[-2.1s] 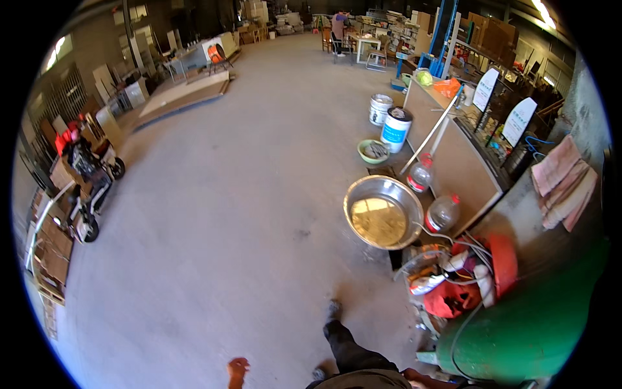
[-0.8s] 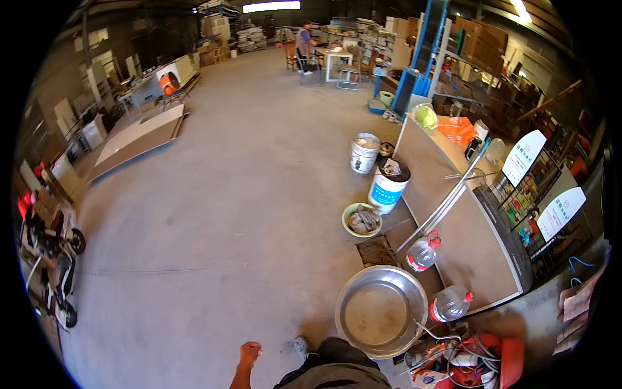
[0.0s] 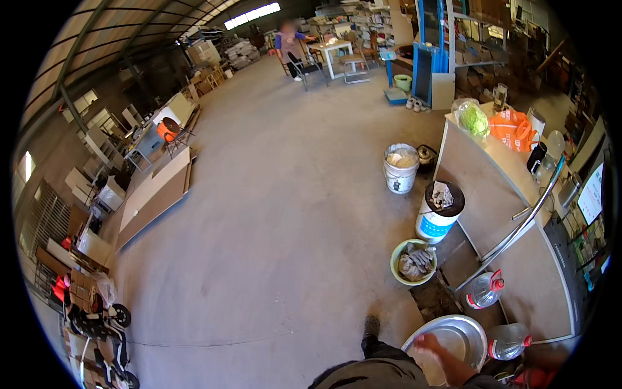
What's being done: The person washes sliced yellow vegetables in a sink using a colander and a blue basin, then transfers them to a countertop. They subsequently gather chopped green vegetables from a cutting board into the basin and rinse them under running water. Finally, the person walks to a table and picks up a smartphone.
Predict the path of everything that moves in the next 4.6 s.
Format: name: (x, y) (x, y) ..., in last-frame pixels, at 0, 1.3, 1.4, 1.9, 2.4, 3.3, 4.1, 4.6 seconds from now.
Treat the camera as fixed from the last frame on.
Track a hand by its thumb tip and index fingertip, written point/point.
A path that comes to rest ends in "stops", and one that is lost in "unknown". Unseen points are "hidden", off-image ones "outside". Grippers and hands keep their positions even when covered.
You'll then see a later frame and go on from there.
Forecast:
left hand: outside (314, 223)/(315, 224) (310, 221)/(310, 223) (310, 202)/(310, 204) (323, 141)/(322, 146) (354, 104)/(353, 109) (391, 94)/(390, 97) (429, 80)/(429, 82)
right hand: (415, 342)/(416, 345) (411, 251)/(409, 253) (404, 231)/(402, 233) (403, 230)/(403, 229) (394, 147)/(394, 149) (377, 134)/(376, 138) (412, 113)/(411, 116) (433, 108)/(432, 112)

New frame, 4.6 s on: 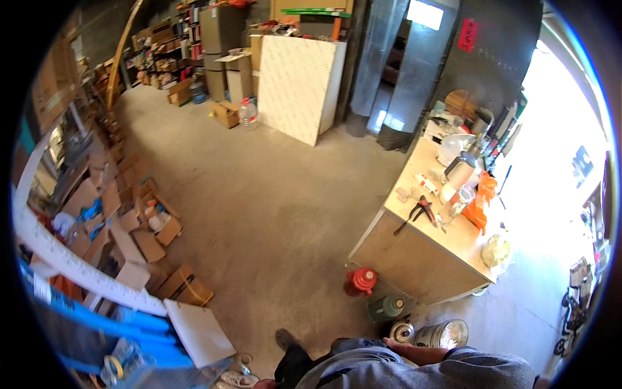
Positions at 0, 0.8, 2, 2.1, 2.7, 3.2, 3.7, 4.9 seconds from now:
left hand: (274, 380)/(271, 379) (237, 305)/(232, 303) (293, 140)/(294, 138) (300, 140)/(302, 138) (382, 121)/(383, 121) (435, 138)/(437, 142) (437, 147)/(436, 151) (444, 143)/(443, 144)
right hand: (378, 346)/(378, 346) (338, 287)/(337, 285) (351, 149)/(352, 154) (355, 150)/(356, 154) (416, 139)/(419, 141) (432, 145)/(437, 154) (433, 148)/(437, 155) (439, 141)/(442, 146)

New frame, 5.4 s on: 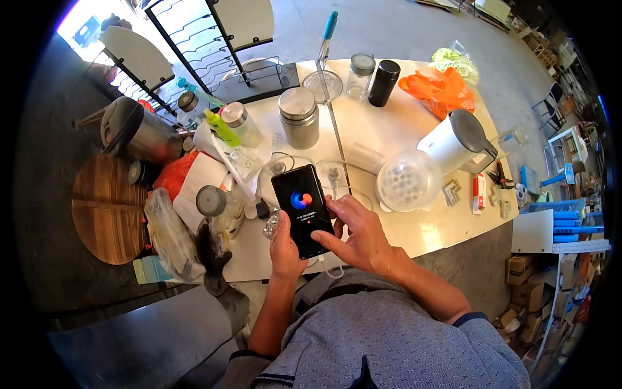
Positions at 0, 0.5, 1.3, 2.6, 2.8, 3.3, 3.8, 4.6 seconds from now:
black smartphone: (303, 211) (313, 218) (314, 223) (317, 226) (319, 228) (325, 228) (320, 226) (318, 228)
white charging cable: (331, 273) (336, 281) (342, 281) (342, 279) (341, 282) (338, 284) (340, 278) (341, 278)
left hand: (279, 211)/(307, 194) (286, 215)/(318, 203) (286, 223)/(320, 209) (287, 225)/(328, 210) (284, 225)/(330, 211) (287, 224)/(341, 216) (282, 225)/(327, 208) (283, 230)/(325, 218)
right hand: (317, 237)/(327, 201) (326, 244)/(335, 210) (331, 243)/(335, 207) (349, 210)/(342, 191) (345, 213)/(330, 203) (347, 219)/(325, 217) (337, 237)/(347, 169) (322, 249)/(315, 222)

